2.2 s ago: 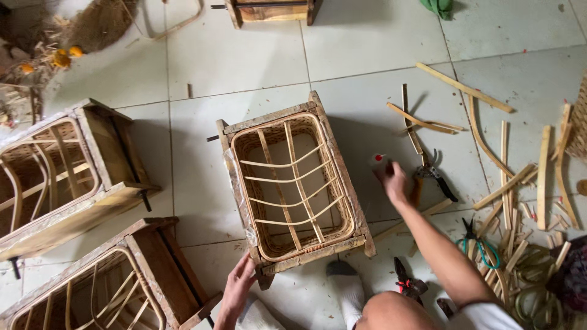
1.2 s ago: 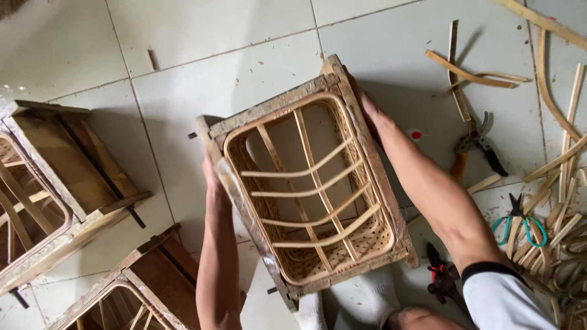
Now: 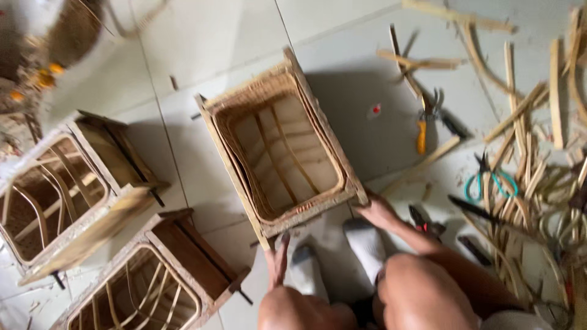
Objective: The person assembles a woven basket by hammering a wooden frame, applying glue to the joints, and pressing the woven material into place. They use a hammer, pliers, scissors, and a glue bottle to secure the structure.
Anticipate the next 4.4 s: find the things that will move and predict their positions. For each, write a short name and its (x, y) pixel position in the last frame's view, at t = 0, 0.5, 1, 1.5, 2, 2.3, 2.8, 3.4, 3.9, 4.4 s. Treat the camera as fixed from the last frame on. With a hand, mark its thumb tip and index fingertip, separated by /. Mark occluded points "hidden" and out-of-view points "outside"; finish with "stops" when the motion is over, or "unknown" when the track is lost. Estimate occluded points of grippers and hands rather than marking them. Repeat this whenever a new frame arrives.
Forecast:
woven basket in wooden mold frame: (280, 151) (271, 141) (272, 146) (277, 156) (278, 160) (279, 159) (276, 163) (294, 160) (292, 162) (283, 157)
dark-bladed knife with long wooden handle: (503, 223) (503, 223) (510, 230) (422, 217) (381, 185) (383, 195) (379, 199) (293, 235) (289, 245) (314, 235)
left hand: (285, 236)/(275, 227) (256, 231)/(258, 225) (314, 220)/(300, 200) (332, 220)/(316, 193) (341, 208)/(340, 185) (344, 207)/(343, 182) (339, 212)/(335, 188) (277, 232)/(263, 219) (284, 221)/(257, 209) (301, 225)/(277, 206)
right hand: (353, 205)/(352, 187) (416, 242)/(417, 228) (471, 222)/(475, 216) (406, 228)/(399, 197) (385, 197)/(369, 186) (391, 207)/(373, 189) (390, 210)/(373, 192) (318, 247)/(307, 228) (315, 252)/(305, 229) (336, 237)/(328, 216)

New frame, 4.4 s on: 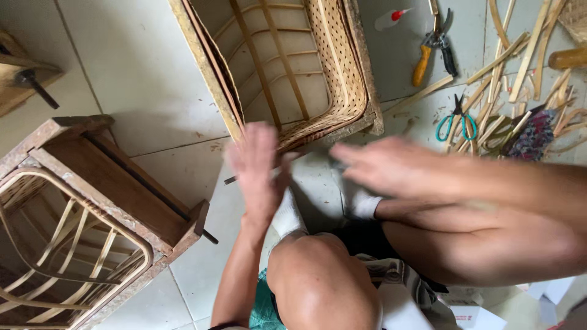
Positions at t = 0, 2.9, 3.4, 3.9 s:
dark-bladed knife with long wooden handle: (381, 174) hidden outside outside
left hand: (289, 154)/(267, 127) (225, 80)/(173, 48) (224, 81)/(172, 46) (222, 83)/(170, 47)

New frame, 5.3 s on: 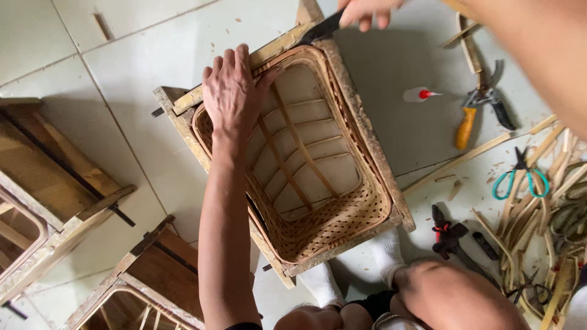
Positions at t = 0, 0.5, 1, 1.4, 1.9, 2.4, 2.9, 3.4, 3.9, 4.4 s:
dark-bladed knife with long wooden handle: (353, 14) (417, 148) (402, 141) (419, 137) (435, 175) (497, 183) (475, 225) (456, 213) (487, 215) (482, 215)
left hand: (280, 73)/(243, 49) (352, 139)/(335, 117) (364, 137)/(344, 114) (364, 137)/(340, 108) (377, 136)/(333, 107) (380, 118)/(342, 110) (344, 243)/(335, 216) (340, 237)/(334, 216) (307, 268)/(279, 258) (324, 245)/(319, 229)
right hand: (339, 14)/(351, 18) (381, 126)/(385, 128) (370, 115)/(387, 130) (375, 121)/(392, 123) (403, 146)/(406, 138) (477, 163)/(479, 159) (458, 206)/(462, 198) (447, 202)/(450, 202) (464, 199)/(483, 180) (467, 203)/(493, 180)

